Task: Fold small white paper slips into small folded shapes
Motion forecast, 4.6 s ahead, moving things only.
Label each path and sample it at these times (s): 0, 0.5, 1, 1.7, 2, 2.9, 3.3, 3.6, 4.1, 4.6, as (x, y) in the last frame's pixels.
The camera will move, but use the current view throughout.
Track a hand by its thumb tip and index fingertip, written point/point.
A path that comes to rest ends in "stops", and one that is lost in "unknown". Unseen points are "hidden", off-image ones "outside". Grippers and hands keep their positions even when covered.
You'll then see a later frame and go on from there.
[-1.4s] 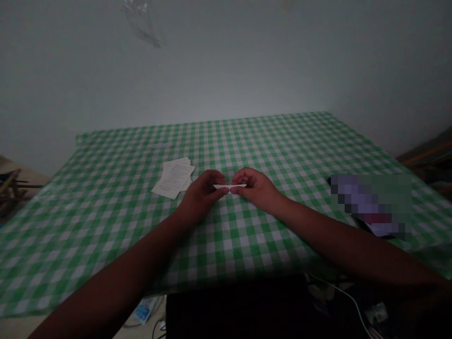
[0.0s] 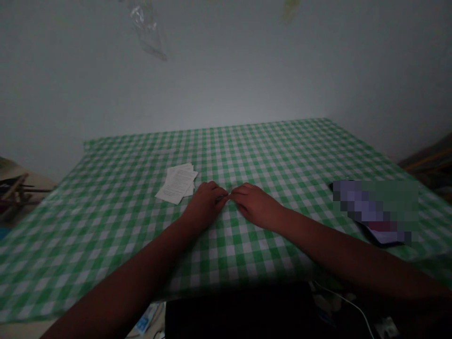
small folded white paper boat: (230, 196) (227, 197) (229, 197) (232, 196) (233, 196) (233, 196) (226, 188) (236, 172) (235, 176) (233, 185)
white printed paper slip: (175, 186) (175, 186) (175, 186) (175, 186) (175, 186) (175, 186) (175, 186) (171, 181) (186, 175) (187, 172)
left hand: (227, 198)/(228, 197) (220, 199)/(227, 195) (224, 199)/(227, 196) (218, 198)/(227, 196) (228, 197)/(227, 196) (226, 197)/(228, 195) (212, 188)/(213, 181) (200, 185)/(197, 174) (196, 185)/(200, 181) (193, 181)/(194, 186)
right hand: (238, 204)/(226, 203) (240, 207)/(226, 203) (241, 208)/(226, 203) (250, 196)/(238, 192) (245, 195)/(237, 192) (241, 196)/(234, 191) (236, 203)/(229, 195) (234, 195)/(233, 177) (239, 192)/(231, 180) (239, 188)/(239, 187)

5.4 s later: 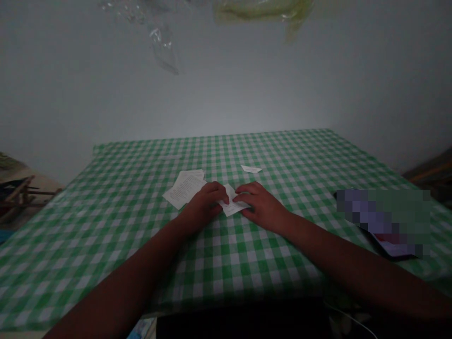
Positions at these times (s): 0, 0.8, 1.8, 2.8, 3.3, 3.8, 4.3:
white printed paper slip: (232, 202) (229, 210) (241, 204) (243, 202) (237, 199) stops
left hand: (220, 206)/(229, 205) (206, 200)/(219, 192) (237, 224)/(245, 213) (230, 221)/(236, 215) (228, 219)/(235, 210) (226, 211)/(230, 203) (225, 206)/(232, 203)
right hand: (242, 208)/(232, 201) (246, 213)/(239, 218) (250, 196)/(243, 196) (250, 190)/(241, 188) (245, 198)/(236, 195) (245, 206)/(239, 203) (244, 206)/(242, 207)

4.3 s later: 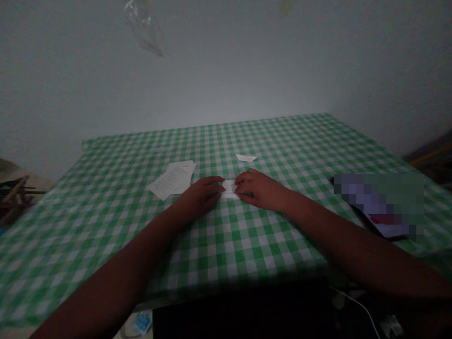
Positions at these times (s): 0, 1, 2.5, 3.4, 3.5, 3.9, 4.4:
white printed paper slip: (230, 189) (233, 200) (228, 208) (228, 208) (228, 208) (231, 209) (230, 211)
right hand: (238, 196)/(236, 197) (239, 205)/(237, 206) (234, 218)/(228, 216) (233, 219)/(228, 216) (233, 219)/(228, 216) (232, 218)/(228, 209) (232, 218)/(227, 210)

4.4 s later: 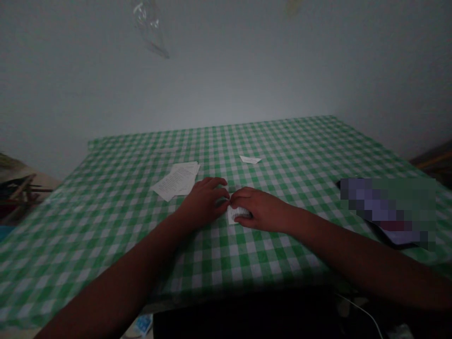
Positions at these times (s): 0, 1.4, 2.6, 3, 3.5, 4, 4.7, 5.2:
white printed paper slip: (234, 213) (239, 206) stops
left hand: (228, 203)/(229, 200) (237, 215)/(239, 202) (241, 216)/(239, 203) (241, 216)/(239, 205) (240, 211)/(239, 204) (238, 211)/(238, 204) (241, 216)/(239, 204) (243, 218)/(239, 206)
right hand: (236, 220)/(231, 212) (247, 191)/(246, 194) (245, 192)/(252, 194) (248, 203)/(254, 203) (247, 194)/(252, 196) (253, 213)/(259, 214) (257, 218)/(260, 219) (255, 215)/(257, 216)

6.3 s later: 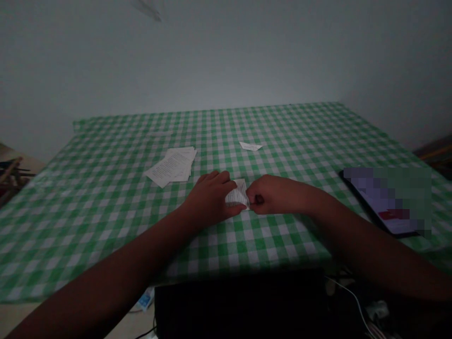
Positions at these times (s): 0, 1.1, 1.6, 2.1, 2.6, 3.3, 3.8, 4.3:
right hand: (258, 209)/(260, 210) (245, 181)/(249, 183) (250, 192)/(253, 194) (247, 188)/(250, 190) (244, 177)/(249, 180) (255, 205)/(258, 207) (247, 184)/(250, 186) (249, 170)/(246, 172)

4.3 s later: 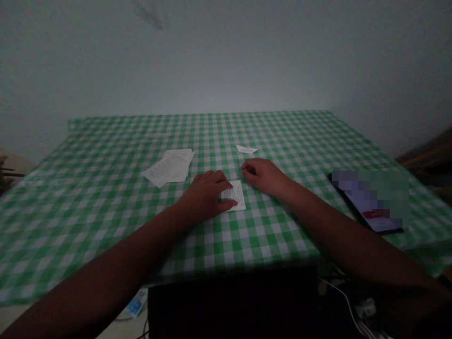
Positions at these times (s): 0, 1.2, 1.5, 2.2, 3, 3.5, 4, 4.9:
left hand: (235, 204)/(233, 190) (217, 190)/(224, 187) (216, 196)/(226, 189) (227, 199)/(229, 199) (225, 198)/(229, 199) (225, 199)/(229, 199) (225, 197)/(229, 195) (224, 198)/(230, 195)
right hand: (245, 173)/(242, 174) (239, 191)/(237, 192) (238, 204)/(235, 198) (241, 198)/(237, 200) (240, 199)/(237, 202) (239, 204)/(235, 198) (239, 199)/(235, 196) (238, 193)/(235, 194)

